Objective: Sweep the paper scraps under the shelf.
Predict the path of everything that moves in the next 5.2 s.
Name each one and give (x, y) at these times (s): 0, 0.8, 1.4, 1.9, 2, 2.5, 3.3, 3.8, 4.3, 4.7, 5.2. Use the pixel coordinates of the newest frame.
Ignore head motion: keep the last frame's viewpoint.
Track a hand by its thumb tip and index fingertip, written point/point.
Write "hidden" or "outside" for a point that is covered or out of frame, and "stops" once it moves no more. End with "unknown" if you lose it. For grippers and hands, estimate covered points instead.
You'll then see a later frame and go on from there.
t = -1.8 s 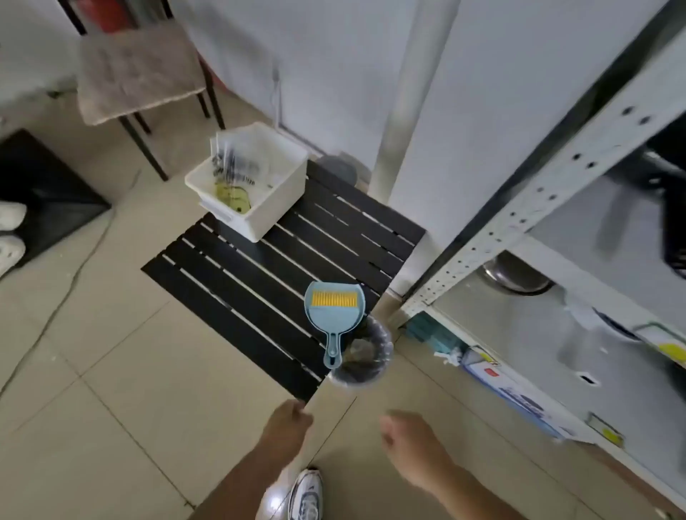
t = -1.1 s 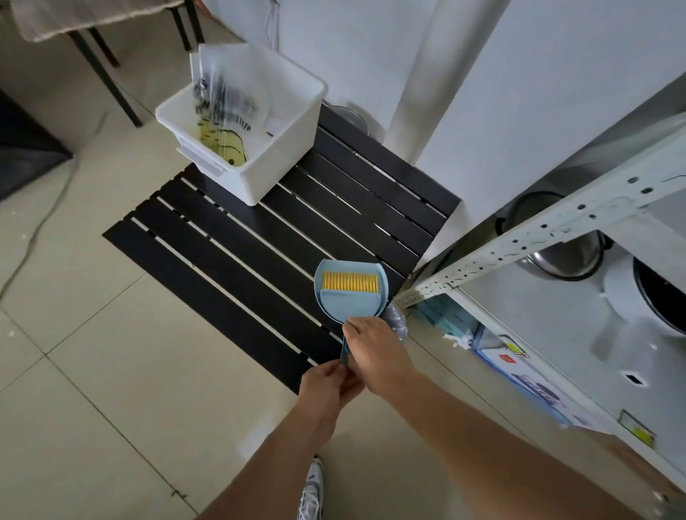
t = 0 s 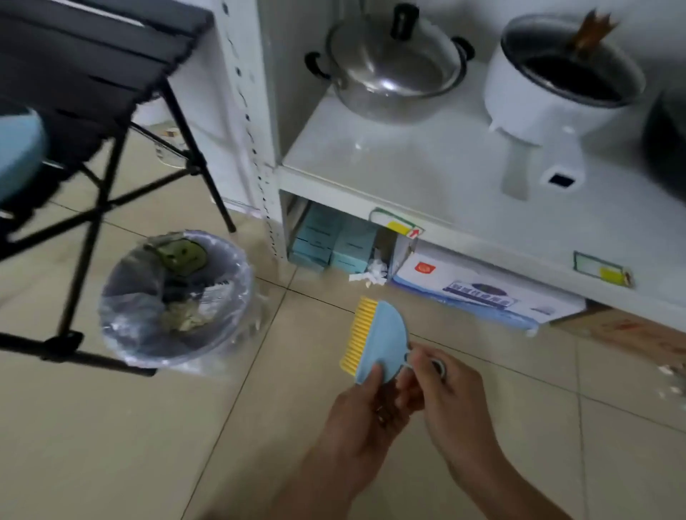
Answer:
small blue broom with yellow bristles: (384, 343) (389, 244) (385, 249) (384, 259) (387, 253) (380, 254) (374, 295) (351, 312) (468, 358) (576, 371) (588, 304)
bunch of white paper scraps: (371, 274) (371, 274) (371, 274) (371, 274) (371, 274) (371, 274) (371, 274) (340, 319) (330, 321) stops
left hand: (385, 365)/(409, 374) (411, 215)/(440, 202) (415, 216)/(442, 201) (422, 213)/(450, 197) (422, 212)/(450, 198) (422, 215)/(449, 200) (424, 216)/(450, 198) (421, 216)/(449, 201) (476, 254)/(494, 235) (649, 306)/(672, 292) outside
right hand: (414, 353)/(399, 362) (383, 255)/(384, 256) (380, 260)/(384, 259) (385, 275)/(388, 275) (390, 269)/(392, 270) (382, 266)/(383, 269) (388, 298)/(385, 306) (361, 319)/(366, 321) (485, 371)/(473, 371) (592, 387)/(581, 395) (590, 316)/(577, 308)

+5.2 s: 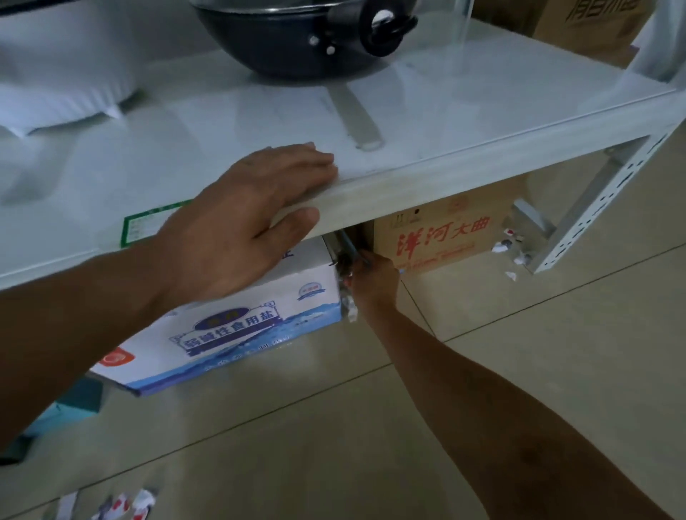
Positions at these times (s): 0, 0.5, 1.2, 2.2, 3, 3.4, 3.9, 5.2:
small blue broom with yellow bristles: (349, 248) (366, 300) hidden hidden (344, 253) (354, 261) (352, 270) (364, 335)
left hand: (313, 205)/(332, 164) (320, 206)/(337, 164) (321, 209)/(336, 164) stops
right hand: (359, 259)/(346, 260) (395, 302)/(388, 320) (336, 244)/(331, 244) (345, 258)/(343, 270) (365, 264)/(350, 268) (376, 264)/(374, 284) (375, 268)/(375, 286) (392, 337)/(394, 358)

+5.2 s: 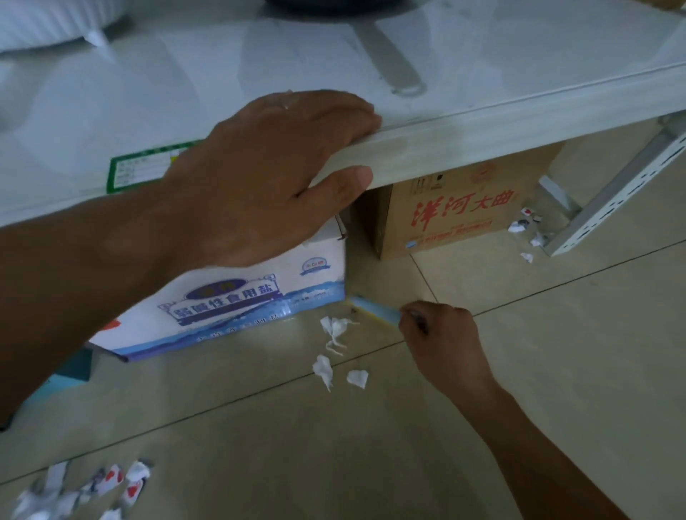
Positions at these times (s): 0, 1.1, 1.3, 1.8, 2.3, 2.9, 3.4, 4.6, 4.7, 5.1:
small blue broom with yellow bristles: (378, 312) (358, 294) (365, 305) (432, 341) (589, 225) (549, 192) (556, 188) (553, 205) (553, 208) (569, 201)
left hand: (364, 159)/(376, 105) (358, 166)/(372, 112) (359, 169)/(370, 117) (432, 160)/(443, 106) (629, 91)/(632, 47) (653, 77)/(627, 55) (645, 79)/(615, 63) (658, 73)/(620, 67) (661, 67)/(621, 67) (659, 65)/(622, 58)
right hand: (409, 315)/(411, 338) (375, 288)/(383, 302) (389, 301)/(397, 315) (463, 347)/(444, 345) (602, 255)/(584, 247) (552, 205)/(542, 214) (567, 200)/(547, 214) (579, 210)/(558, 231) (571, 216)/(553, 236) (593, 208)/(573, 230)

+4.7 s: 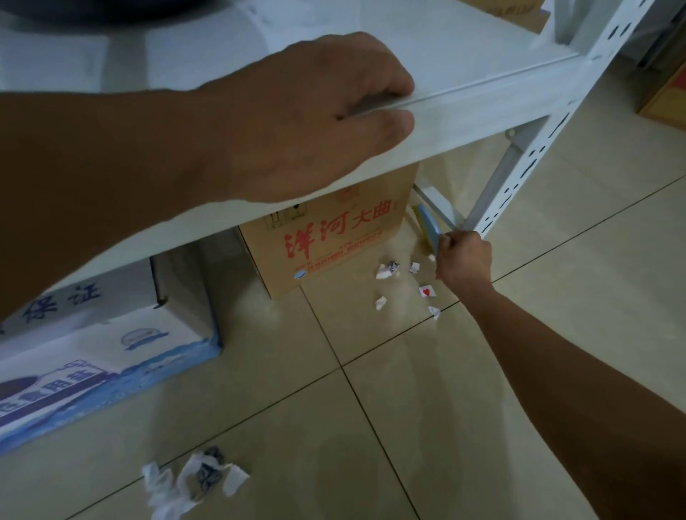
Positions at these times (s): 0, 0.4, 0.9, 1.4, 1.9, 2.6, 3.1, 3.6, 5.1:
small blue broom with yellow bristles: (430, 228) (441, 221) (421, 257) (427, 308) (366, 388) (265, 443) outside outside outside
left hand: (417, 95)/(406, 88) (415, 93)/(407, 77) (412, 88)/(408, 76) (406, 102)/(378, 107) (405, 138)/(391, 112) (44, 496)/(117, 395) outside outside outside
right hand: (447, 236)/(435, 257) (463, 228)/(450, 251) (454, 264)/(453, 285) (458, 320)/(461, 336) (387, 393)/(391, 411) (290, 422)/(307, 428) (265, 506)/outside outside outside

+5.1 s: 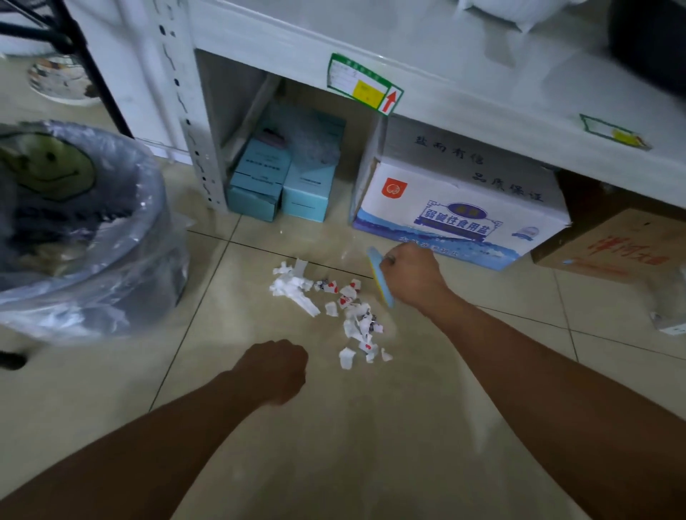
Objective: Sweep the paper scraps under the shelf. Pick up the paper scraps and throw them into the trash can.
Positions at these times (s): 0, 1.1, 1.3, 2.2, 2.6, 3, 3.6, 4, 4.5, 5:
small blue broom with yellow bristles: (381, 276) (370, 283) (416, 287) (442, 339) stops
bunch of white paper scraps: (327, 306) (327, 306) (327, 306) (349, 319) (348, 321) (297, 269) (87, 204) (92, 227) stops
left hand: (301, 365)/(298, 368) (294, 346)/(291, 349) (303, 338)/(303, 330) (330, 336)/(347, 290) (335, 317)/(339, 320) (287, 252)/(288, 258) (23, 212)/(29, 179) (49, 177)/(71, 162) (326, 324)/(325, 298) (353, 328)/(347, 298)
right hand: (387, 258)/(391, 276) (394, 287)/(385, 292) (438, 307)/(429, 294) (352, 338)/(361, 292) (343, 330)/(346, 318) (289, 278)/(289, 262) (88, 202)/(68, 162) (139, 167)/(126, 141) (371, 323)/(376, 316) (350, 328)/(361, 298)

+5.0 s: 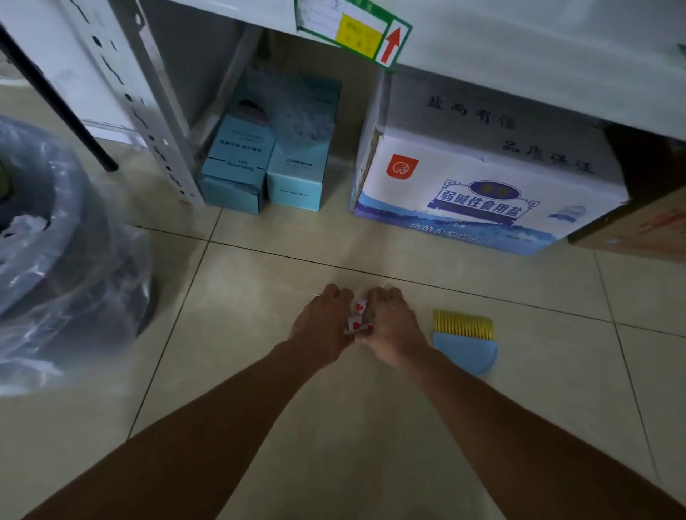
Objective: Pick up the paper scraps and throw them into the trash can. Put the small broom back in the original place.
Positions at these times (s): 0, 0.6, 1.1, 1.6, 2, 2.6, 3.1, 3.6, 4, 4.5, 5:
bunch of torn playing card scraps: (358, 316) (355, 314) (352, 317) (355, 329) (351, 333) (238, 206) outside outside outside outside hidden
left hand: (358, 339)/(350, 302) (352, 324)/(348, 310) (341, 318)/(345, 316) (337, 346)/(338, 331) (346, 343)/(345, 333) (191, 216)/(185, 206) outside outside outside (231, 310)/(252, 299) (409, 407)/(420, 399)
right hand: (354, 338)/(366, 301) (356, 323)/(356, 315) (351, 329)/(353, 322) (367, 345)/(369, 337) (359, 339)/(358, 332) (236, 227)/(239, 212) outside outside outside (375, 312)/(367, 305) (480, 384)/(486, 386)

